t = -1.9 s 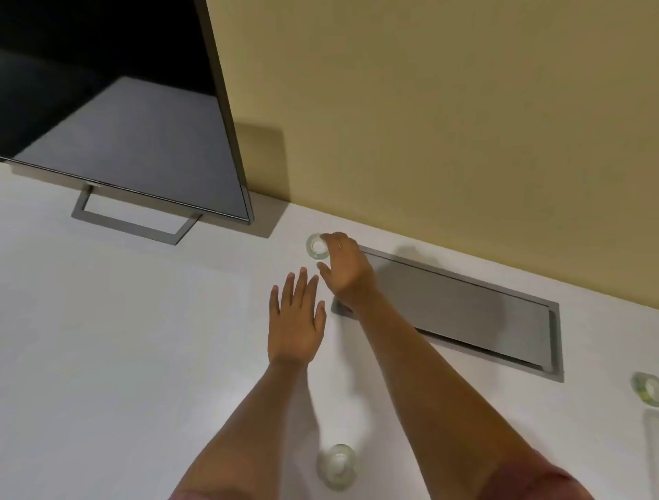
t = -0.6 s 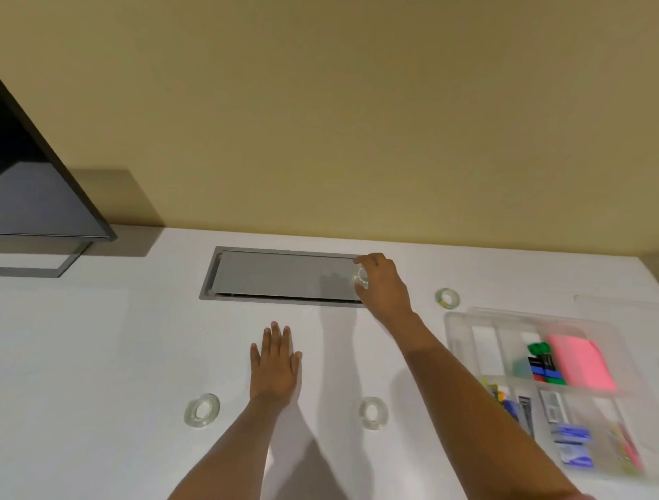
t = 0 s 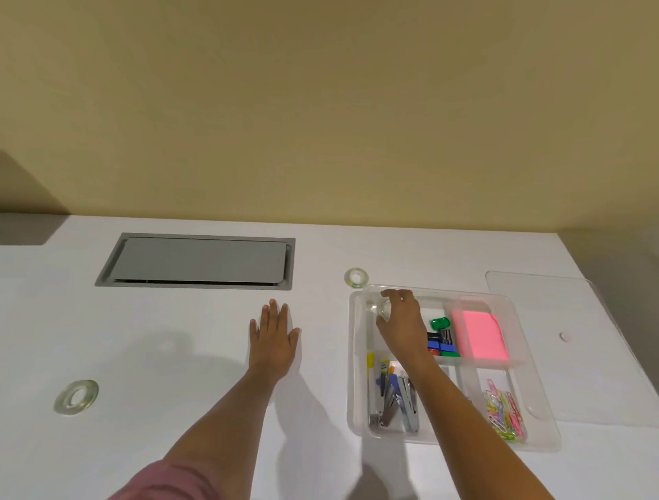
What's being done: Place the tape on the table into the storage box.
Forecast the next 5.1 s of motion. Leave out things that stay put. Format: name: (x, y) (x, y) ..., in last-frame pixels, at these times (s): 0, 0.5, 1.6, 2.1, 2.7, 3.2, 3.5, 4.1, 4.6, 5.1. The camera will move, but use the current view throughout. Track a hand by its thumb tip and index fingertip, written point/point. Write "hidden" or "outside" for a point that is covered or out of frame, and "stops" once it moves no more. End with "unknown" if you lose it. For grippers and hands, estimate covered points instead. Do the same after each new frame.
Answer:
clear tape roll: (356, 277) (356, 277) (355, 276) (355, 276) (385, 283) (379, 309) stops
left hand: (294, 324)/(281, 301) (309, 318)/(289, 303) (309, 317)/(289, 305) (308, 320)/(288, 301) (309, 320)/(289, 300) (310, 321)/(289, 301) (308, 321)/(288, 301) (292, 325)/(287, 303) (242, 366)/(243, 340) (227, 385)/(229, 356)
right hand: (382, 317)/(383, 294) (373, 323)/(371, 299) (352, 275)/(361, 259) (355, 276)/(357, 261) (377, 290)/(382, 268) (383, 321)/(385, 298) (376, 324)/(382, 299) (379, 310)/(379, 291) (288, 362)/(290, 337) (253, 411)/(250, 375)

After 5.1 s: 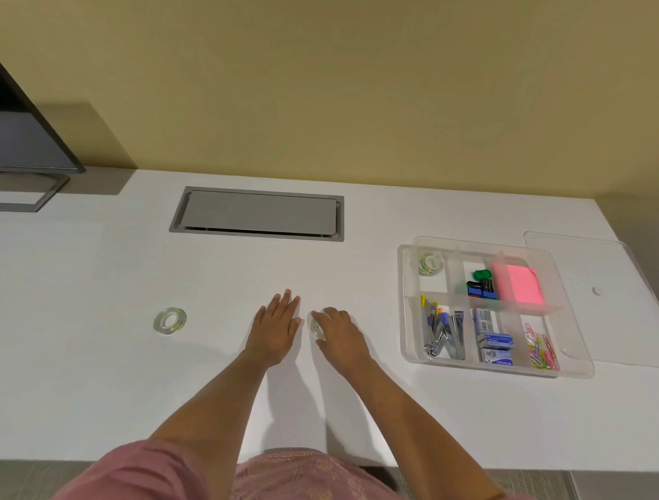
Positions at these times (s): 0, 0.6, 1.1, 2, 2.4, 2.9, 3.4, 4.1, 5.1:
clear tape roll: (318, 325) (423, 263) (430, 263) (428, 264) (438, 262) stops
clear tape roll: (170, 321) (170, 321) (170, 321) (170, 321) (170, 321) (170, 321) (170, 321) (167, 312) (326, 256)
left hand: (296, 317)/(294, 294) (313, 304)/(304, 282) (326, 293)/(315, 271) (326, 294)/(315, 271) (313, 306)/(306, 281) (238, 306)/(233, 283) (150, 305)/(146, 286) (147, 302)/(140, 281) (236, 311)/(226, 287)
right hand: (319, 338)/(315, 310) (418, 274)/(424, 250) (447, 270)/(441, 251) (452, 271)/(441, 253) (417, 268)/(406, 246) (321, 284)/(310, 260) (187, 310)/(191, 286) (158, 316)/(159, 294) (325, 263)/(329, 240)

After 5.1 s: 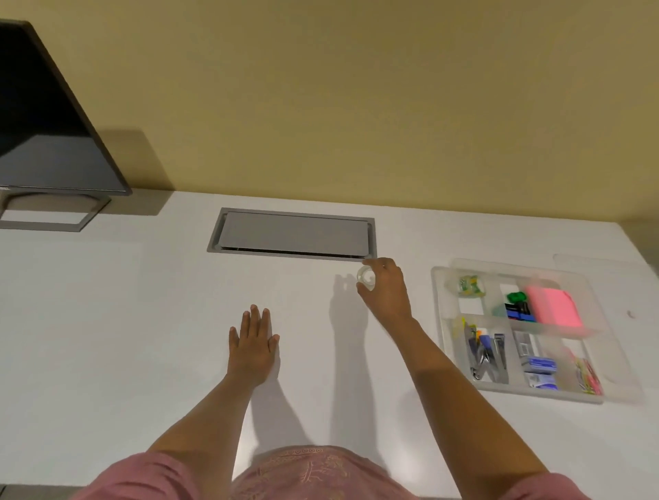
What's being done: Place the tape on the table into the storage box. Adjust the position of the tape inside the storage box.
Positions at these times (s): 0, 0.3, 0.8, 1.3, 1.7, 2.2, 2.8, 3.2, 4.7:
clear tape roll: (367, 277) (462, 282) (465, 300) hidden hidden hidden hidden hidden hidden
left hand: (276, 332)/(265, 307) (346, 335)/(334, 310) (415, 314)/(405, 300) (468, 287)/(463, 276) (466, 291)/(458, 280) (467, 297)/(455, 289) (454, 296)/(452, 289) (453, 297)/(452, 289) (459, 292)/(451, 285)
right hand: (367, 285)/(370, 262) (458, 290)/(463, 269) (461, 307)/(466, 290) (468, 293)/(469, 287) (483, 286)/(479, 281) (483, 286)/(483, 281) (485, 296)/(487, 276) (484, 301)/(474, 284) (489, 276)/(492, 268)

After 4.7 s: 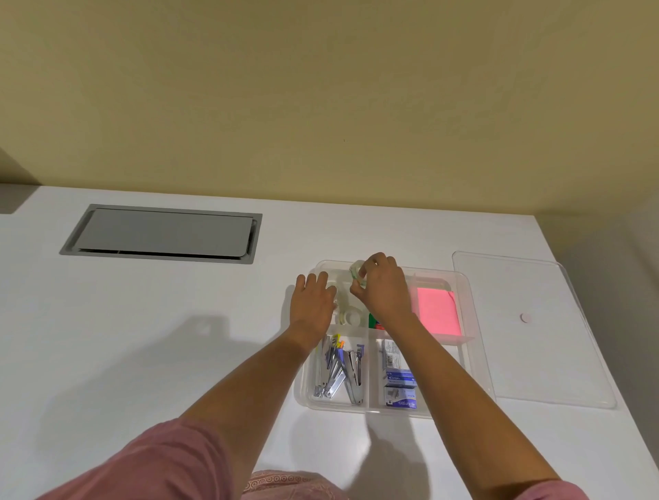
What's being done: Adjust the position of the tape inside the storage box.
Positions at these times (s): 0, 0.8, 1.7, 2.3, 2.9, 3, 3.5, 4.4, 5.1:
left hand: (332, 296)/(328, 288) (330, 298)/(327, 290) (336, 292)/(326, 290) (338, 292)/(328, 281) (331, 306)/(327, 284) (330, 303)/(327, 284) (333, 299)/(328, 282) (328, 290)/(326, 273) (318, 331)/(319, 320)
right hand: (355, 279)/(365, 270) (360, 292)/(352, 284) (347, 289)/(343, 278) (349, 291)/(344, 278) (354, 306)/(347, 284) (354, 303)/(348, 283) (354, 296)/(345, 279) (362, 286)/(352, 277) (377, 325)/(370, 311)

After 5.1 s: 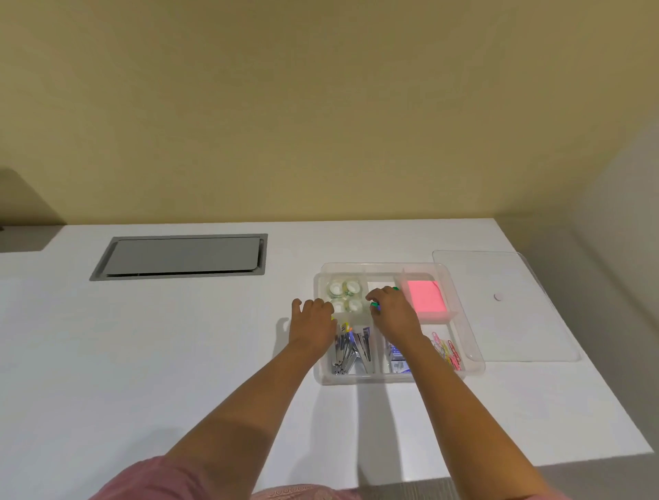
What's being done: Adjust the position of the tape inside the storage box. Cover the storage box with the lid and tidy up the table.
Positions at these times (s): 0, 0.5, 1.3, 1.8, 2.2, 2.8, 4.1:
clear plastic lid: (499, 299) (499, 299) (501, 300) (525, 289) (577, 246) (490, 216) (396, 321)
left hand: (330, 317)/(329, 310) (382, 304)/(380, 297) (476, 290)/(450, 279) (480, 267)/(457, 270) (492, 237)/(493, 241) (435, 211)/(400, 203) (318, 275)/(316, 266)
right hand: (378, 306)/(371, 297) (425, 306)/(421, 294) (556, 301)/(559, 296) (583, 275)/(575, 278) (636, 208)/(635, 202) (571, 259)/(532, 222) (456, 264)/(452, 263)

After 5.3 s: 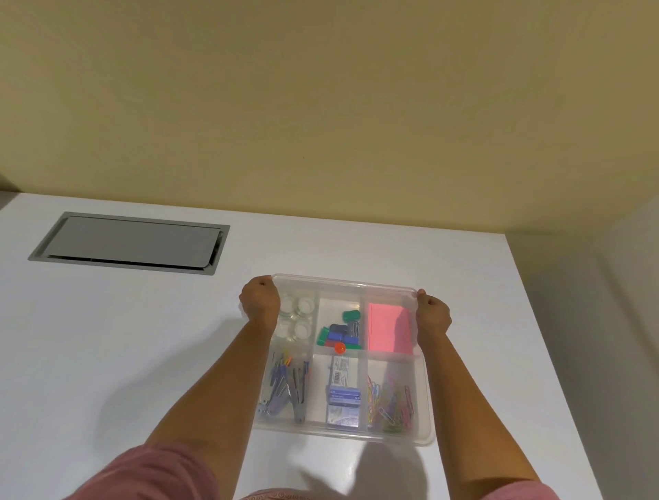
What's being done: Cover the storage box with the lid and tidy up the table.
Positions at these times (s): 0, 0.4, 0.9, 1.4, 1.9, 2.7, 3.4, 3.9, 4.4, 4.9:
left hand: (262, 279)/(273, 284) (269, 275)/(271, 294) (270, 274)/(264, 295) (255, 314)/(262, 317) (242, 370)/(251, 367) (245, 389)/(254, 408) (290, 349)/(275, 320) (306, 308)/(293, 280) (307, 309)/(296, 284) unknown
right hand: (424, 294)/(419, 314) (424, 293)/(419, 310) (427, 293)/(415, 303) (422, 322)/(418, 325) (427, 380)/(423, 380) (428, 408)/(422, 396) (406, 362)/(415, 335) (380, 310)/(391, 283) (378, 302)/(384, 282) (379, 302)/(387, 278)

